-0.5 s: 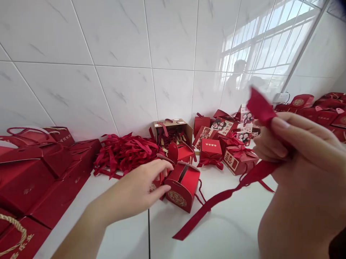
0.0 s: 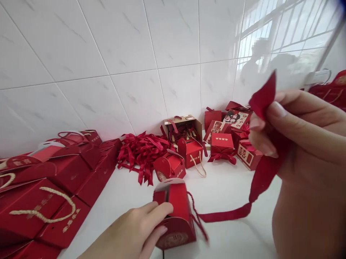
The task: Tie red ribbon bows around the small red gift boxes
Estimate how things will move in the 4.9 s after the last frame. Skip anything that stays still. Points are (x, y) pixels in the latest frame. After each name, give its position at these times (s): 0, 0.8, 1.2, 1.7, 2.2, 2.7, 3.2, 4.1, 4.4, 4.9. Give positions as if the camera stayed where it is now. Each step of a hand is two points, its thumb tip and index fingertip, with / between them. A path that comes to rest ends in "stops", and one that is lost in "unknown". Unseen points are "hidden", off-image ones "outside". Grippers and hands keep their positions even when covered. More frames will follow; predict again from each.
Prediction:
small red gift box with red cord handle: (174, 214) (132, 240) (143, 228) (146, 229) (149, 229) (151, 229) (156, 232) stops
red satin ribbon: (262, 176) (211, 232) (210, 233) (210, 233) (212, 233) (213, 233) (212, 234) (207, 235) (209, 236) hidden
left hand: (159, 227)/(169, 224) (124, 233)/(124, 208) (135, 219)/(145, 206) (138, 221)/(148, 206) (139, 221)/(150, 208) (140, 222)/(151, 208) (146, 224)/(157, 209) stops
right hand: (264, 106)/(264, 108) (167, 210)/(162, 215) (171, 231)/(159, 226) (175, 230)/(162, 230) (176, 227)/(166, 230) (180, 224)/(168, 228) (166, 217)/(165, 209) (157, 224)/(163, 218) (154, 221)/(160, 221) unknown

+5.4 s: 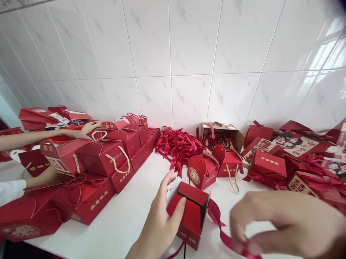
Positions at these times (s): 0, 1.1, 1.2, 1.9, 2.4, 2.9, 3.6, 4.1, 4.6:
small red gift box with red cord handle: (189, 214) (202, 234) (204, 234) (200, 228) (200, 228) (188, 248) (189, 250) outside outside
red satin ribbon: hidden (214, 231) (214, 231) (194, 215) (198, 209) (198, 220) (201, 219) (196, 226) (195, 225)
left hand: (179, 197)/(172, 173) (186, 210)/(182, 193) (188, 215)/(184, 197) (153, 201)/(151, 210) (170, 196)/(172, 203) (172, 209)/(163, 218) (170, 213)/(158, 218) (166, 213)/(152, 218) (174, 221)/(161, 230)

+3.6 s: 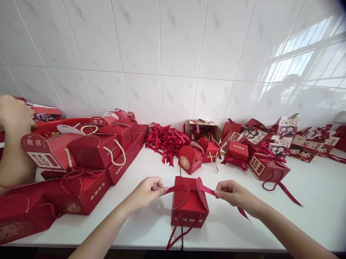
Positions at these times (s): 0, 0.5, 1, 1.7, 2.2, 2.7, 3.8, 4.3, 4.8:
red satin ribbon: (194, 189) (191, 193) (189, 194) (192, 191) (190, 187) (177, 182) (203, 162) (195, 140) (188, 151)
left hand: (171, 187)/(160, 194) (167, 188)/(155, 195) (175, 191)/(164, 201) (168, 217)/(172, 201) (160, 188)/(165, 179) (151, 163)/(154, 162) (186, 127)/(189, 133) (197, 141)/(187, 139) (187, 144)/(185, 138)
right hand: (213, 190)/(220, 199) (214, 193)/(223, 203) (209, 204)/(218, 204) (214, 218)/(207, 218) (220, 195)/(215, 186) (231, 168)/(231, 169) (217, 128)/(214, 135) (200, 141)/(198, 144) (202, 155)/(191, 157)

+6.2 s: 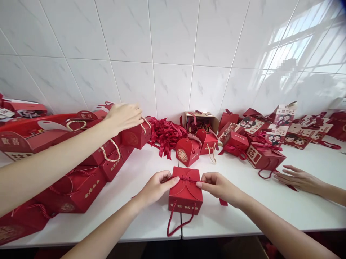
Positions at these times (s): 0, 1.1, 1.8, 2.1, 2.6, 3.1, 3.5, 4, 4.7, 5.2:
small red gift box with red cord handle: (185, 190) (192, 200) (188, 205) (188, 203) (190, 201) (189, 199) (186, 196) (221, 185) (283, 144) (283, 144)
red satin ribbon: (187, 179) (191, 183) (187, 189) (188, 187) (187, 189) (186, 188) (185, 184) (221, 175) (284, 140) (284, 140)
small red gift box with tied bow: (237, 144) (237, 144) (237, 144) (237, 144) (237, 144) (237, 144) (237, 144) (237, 144) (237, 144) (241, 136)
left hand: (179, 176)/(171, 185) (181, 185)/(192, 182) (186, 194)/(188, 197) (184, 192)/(186, 194) (176, 188)/(175, 192) (177, 179)/(168, 187) (173, 178)/(165, 186) (181, 185)/(181, 168) (175, 192)/(180, 174) (177, 201)/(183, 188)
right hand: (196, 183)/(205, 188) (187, 183)/(190, 188) (193, 199)/(197, 199) (196, 197)/(201, 198) (204, 187)/(208, 191) (209, 193)/(214, 202) (205, 199)/(208, 195) (224, 200)/(222, 175) (255, 146)/(274, 136) (233, 139)/(254, 133)

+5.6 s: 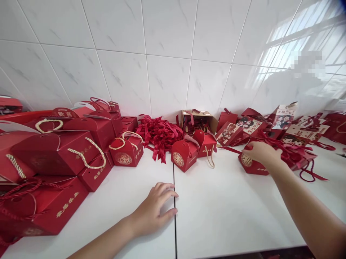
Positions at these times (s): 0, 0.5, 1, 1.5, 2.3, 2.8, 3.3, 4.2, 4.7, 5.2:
small red gift box with rounded flaps: (184, 154) (184, 154) (184, 154) (184, 154) (184, 154) (181, 167) (170, 178) (165, 179) (163, 187) (167, 187)
red satin ribbon: hidden hidden (155, 155) (155, 176) (193, 193) (216, 191) (244, 188) (216, 197) (212, 194) (211, 194)
small red gift box with tied bow: (256, 160) (270, 147) (279, 149) stops
left hand: (174, 210)/(179, 201) (176, 211)/(179, 203) (167, 165)/(165, 157) (154, 224)/(157, 195) (167, 171)/(157, 150) (180, 171)/(166, 143) (162, 189)/(151, 192) (147, 204)/(151, 201) (141, 196)/(149, 213) (161, 184)/(162, 185)
right hand: (243, 149)/(247, 148) (261, 158)/(255, 155) (205, 177)/(199, 167) (175, 210)/(163, 192) (227, 244)/(216, 244) unknown

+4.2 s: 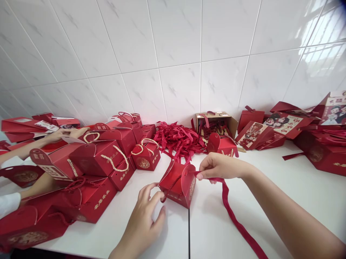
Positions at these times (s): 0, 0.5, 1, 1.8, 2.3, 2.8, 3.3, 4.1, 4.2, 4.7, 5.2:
small red gift box with rounded flaps: (178, 184) (175, 192) (175, 193) (178, 195) (178, 195) (176, 193) (188, 199) (185, 201) (185, 201) (181, 204) (185, 198)
red satin ribbon: (230, 210) (225, 206) (225, 206) (224, 208) (203, 207) (222, 168) (207, 224) (189, 181) (189, 181) (204, 198) (194, 186)
left hand: (161, 207)/(165, 204) (153, 199)/(162, 217) (170, 189)/(173, 190) (172, 179)/(179, 174) (174, 164)/(179, 166) (164, 181)/(162, 176) (176, 190)/(176, 186) (138, 196)/(137, 201) (144, 189)/(142, 191) (173, 181)/(168, 191) (173, 182)/(158, 189)
right hand: (196, 179)/(210, 181) (190, 182)/(202, 187) (189, 185)/(197, 200) (183, 180)/(194, 191) (177, 172)/(177, 172) (280, 121)/(273, 137) (175, 182)/(185, 191) (201, 178)/(203, 176) (204, 184)/(206, 180) (201, 190)/(211, 191) (209, 185)/(219, 194)

